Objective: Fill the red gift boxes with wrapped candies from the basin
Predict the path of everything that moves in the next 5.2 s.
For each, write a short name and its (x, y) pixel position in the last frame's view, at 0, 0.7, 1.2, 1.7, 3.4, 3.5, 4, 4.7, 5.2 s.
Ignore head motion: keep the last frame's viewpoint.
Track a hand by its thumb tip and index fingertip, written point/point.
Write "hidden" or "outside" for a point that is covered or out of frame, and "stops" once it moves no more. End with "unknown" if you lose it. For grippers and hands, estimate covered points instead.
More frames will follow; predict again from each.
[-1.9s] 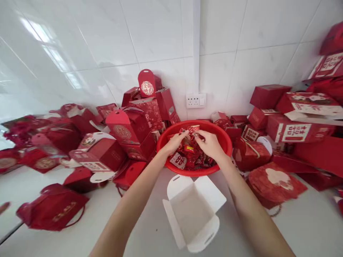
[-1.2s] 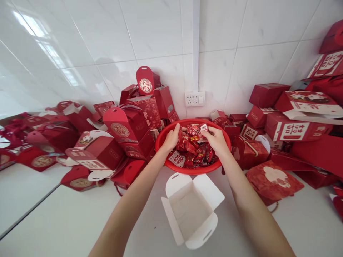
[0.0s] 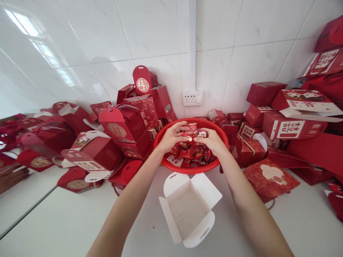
red candy with white round label: (202, 133) (203, 137) (202, 141) (204, 138) (208, 134) stops
dark red candy with gold print: (188, 138) (193, 139) (198, 134) hidden hidden hidden hidden hidden hidden
left hand: (189, 139)/(188, 123) (192, 137)/(188, 140) (192, 140)/(191, 139) (188, 161)/(187, 159) unknown
right hand: (193, 138)/(194, 134) (195, 128)/(196, 132) (193, 137)/(194, 134) (198, 132)/(200, 130) (205, 125)/(206, 124) (206, 124)/(207, 124) (208, 127)/(210, 125) (211, 127)/(213, 126) (208, 129)/(209, 126)

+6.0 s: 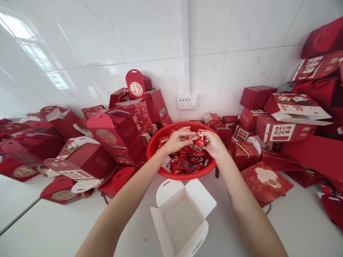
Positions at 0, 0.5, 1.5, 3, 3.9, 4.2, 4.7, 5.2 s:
red candy with white round label: (200, 141) (197, 140) (205, 139) (187, 139) (204, 135) (209, 135) (212, 139) (190, 176)
dark red candy with gold print: hidden hidden (208, 139) (189, 155) (162, 237) stops
small red candy with yellow label: hidden hidden hidden hidden (174, 141) (173, 141) (170, 151) (162, 202)
red candy with 520 heart: hidden hidden hidden hidden (192, 149) (194, 149) (196, 156) (190, 173)
left hand: (194, 142)/(196, 135) (195, 140)/(193, 129) (177, 151)/(186, 150) (176, 136)/(171, 126) (178, 138)/(177, 136) (176, 138)/(175, 136) (172, 143)/(175, 136) (165, 189)/(164, 192)
right hand: (199, 133)/(199, 131) (195, 136)/(199, 134) (203, 132)/(204, 131) (179, 146)/(183, 135) (188, 139)/(190, 133) (191, 137)/(195, 133) (193, 143)/(196, 141) (183, 186)/(177, 190)

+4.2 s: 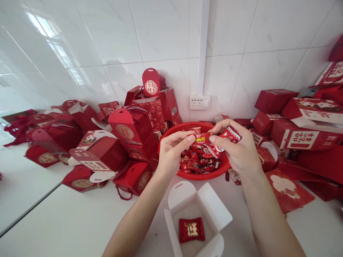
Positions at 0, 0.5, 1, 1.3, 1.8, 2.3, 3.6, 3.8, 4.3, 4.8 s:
red gift box with white interior and white characters: (195, 223) (195, 223) (195, 223) (195, 224) (194, 211) stops
red candy with white round label: (229, 136) (235, 141) (207, 175) (214, 164) (203, 170) (205, 165) (199, 133) (196, 134) (203, 144) (200, 149)
small red candy with yellow label: (200, 139) (202, 146) (184, 195) (186, 203) stops
red candy with 520 heart: (215, 149) (220, 154) (214, 169) (211, 178) (208, 188) (197, 218) stops
left hand: (196, 137)/(194, 134) (194, 142)/(196, 135) (180, 187)/(179, 189) (179, 183)/(185, 185) (185, 165)/(189, 169) (189, 157)/(191, 162) (195, 142)/(199, 145) (193, 141)/(196, 145) (195, 146)/(191, 159) (194, 148)/(188, 161)
right hand: (210, 137)/(215, 133) (213, 143)/(217, 141) (200, 185)/(195, 189) (198, 172)/(203, 174) (187, 180)/(194, 183) (191, 143)/(193, 150) (196, 144)/(199, 155) (193, 146)/(194, 149) (206, 142)/(208, 146) (203, 148)/(205, 151)

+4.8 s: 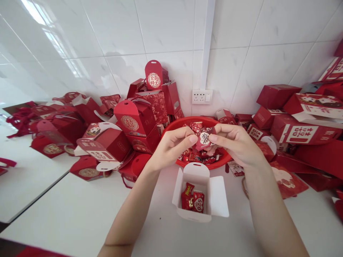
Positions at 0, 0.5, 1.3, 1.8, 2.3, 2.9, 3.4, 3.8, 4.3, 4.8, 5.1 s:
red candy with white round label: (205, 138) (207, 135) (207, 136) (206, 136) (209, 130) (211, 133) (212, 134) (212, 138) (213, 137) (211, 139) (206, 177)
left hand: (200, 136)/(192, 150) (203, 137)/(198, 148) (203, 137)/(196, 148) (204, 138)/(198, 148) (208, 139)/(205, 125) (208, 140)/(203, 131) (208, 142)/(208, 130) (210, 147)/(209, 137) (206, 137)/(204, 131) (204, 139)/(203, 134) (195, 146)/(195, 136)
right hand: (207, 137)/(209, 140) (211, 132)/(214, 137) (209, 135)/(214, 143) (207, 135)/(213, 142) (211, 128)/(218, 137) (211, 132)/(219, 139) (208, 136)/(206, 129) (208, 139)/(208, 138) (213, 137)/(212, 128) (215, 138)/(214, 133) (207, 167)/(202, 171)

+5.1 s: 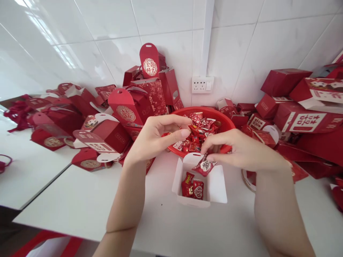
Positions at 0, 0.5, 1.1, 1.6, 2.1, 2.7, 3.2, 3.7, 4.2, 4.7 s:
red gift box with white interior and white characters: (196, 183) (196, 183) (196, 183) (194, 184) (192, 182) (191, 188) (191, 189) (192, 190) (193, 190) (162, 191)
red candy with white round label: (205, 166) (194, 179) (184, 190) (184, 190) hidden hidden hidden hidden hidden hidden
left hand: (193, 134)/(194, 124) (194, 139)/(195, 131) (187, 144)/(194, 140) (179, 165)/(181, 169) (188, 207)/(192, 186) (188, 186)/(190, 176) (188, 186)/(184, 159) (185, 186)/(189, 183) (204, 209)/(192, 185) (157, 210)/(162, 185)

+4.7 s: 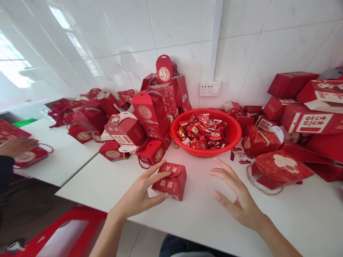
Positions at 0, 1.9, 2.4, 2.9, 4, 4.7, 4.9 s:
red gift box with white interior and white characters: (170, 181) (90, 145) (88, 144) (85, 142) stops
red gift box with gold emblem: (245, 124) (245, 124) (245, 124) (245, 124) (249, 122) (270, 95) (249, 133)
left hand: (167, 192)/(171, 172) (93, 143)/(85, 143) unknown

